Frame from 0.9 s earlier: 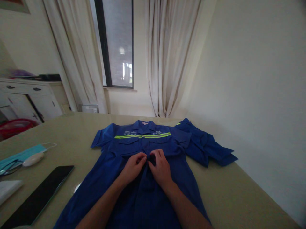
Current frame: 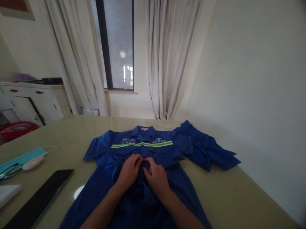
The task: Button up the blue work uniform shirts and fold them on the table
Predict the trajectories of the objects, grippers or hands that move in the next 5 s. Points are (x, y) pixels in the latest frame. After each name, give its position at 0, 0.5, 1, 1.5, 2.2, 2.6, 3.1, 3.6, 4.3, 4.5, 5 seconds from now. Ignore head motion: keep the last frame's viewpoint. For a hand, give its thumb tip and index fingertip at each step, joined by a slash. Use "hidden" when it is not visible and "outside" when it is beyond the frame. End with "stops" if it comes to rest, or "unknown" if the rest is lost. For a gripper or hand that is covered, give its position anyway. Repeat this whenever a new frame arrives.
blue work shirt with reflective stripes: (141, 179) (144, 180) (144, 179) (143, 181) (141, 188) (142, 179) (139, 179) stops
left hand: (142, 159)/(143, 163) (146, 162)/(146, 158) (146, 160)/(148, 160) (141, 164)/(147, 159) (136, 185)/(143, 176) (141, 156)/(141, 159) (140, 152)/(141, 154) (140, 151)/(140, 152) (142, 154)/(144, 154) (142, 154)/(144, 155) (139, 153)/(141, 155)
right hand: (145, 168)/(144, 161) (150, 163)/(146, 162) (148, 162)/(147, 165) (147, 163)/(146, 155) (146, 167)/(145, 160) (148, 167)/(142, 163) (146, 170)/(138, 156) (146, 170)/(139, 156) (147, 169)/(140, 158) (146, 168)/(141, 158) (145, 170)/(139, 158)

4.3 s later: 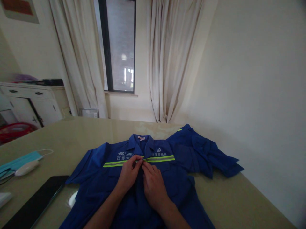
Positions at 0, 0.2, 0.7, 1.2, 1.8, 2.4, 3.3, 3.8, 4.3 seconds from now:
blue work shirt with reflective stripes: (138, 187) (138, 188) (137, 187) (135, 186) (136, 185) (141, 189) (145, 176) (143, 175) (146, 177)
left hand: (142, 160)/(143, 160) (142, 160)/(143, 160) (138, 159)/(140, 160) (136, 156)/(136, 157) (142, 160)/(139, 160) (140, 172)/(148, 167) (142, 174)/(145, 161) (141, 164)/(145, 154) (144, 167)/(144, 166)
right hand: (146, 176)/(140, 164) (145, 175)/(140, 163) (144, 177)/(138, 164) (142, 178)/(136, 168) (142, 178)/(138, 172) (146, 177)/(142, 171) (149, 151)/(149, 149) (138, 213)/(135, 202) unknown

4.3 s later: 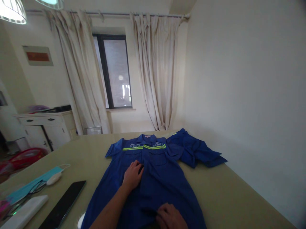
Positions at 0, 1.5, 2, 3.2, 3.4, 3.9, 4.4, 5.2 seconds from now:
blue work shirt with reflective stripes: (146, 176) (140, 169) (144, 163) (141, 169) (140, 175) (137, 176) (113, 156) (104, 153)
left hand: (143, 167)/(144, 167) (145, 194)/(147, 183) (147, 173)/(146, 169) (137, 177)/(136, 168) (131, 187)/(133, 179) (139, 174)/(143, 169) (114, 141)/(113, 137) (129, 162)/(129, 157)

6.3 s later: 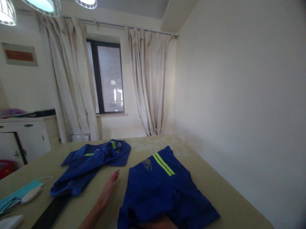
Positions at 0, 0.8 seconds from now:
left hand: (113, 174)/(118, 171) (97, 191)/(85, 174)

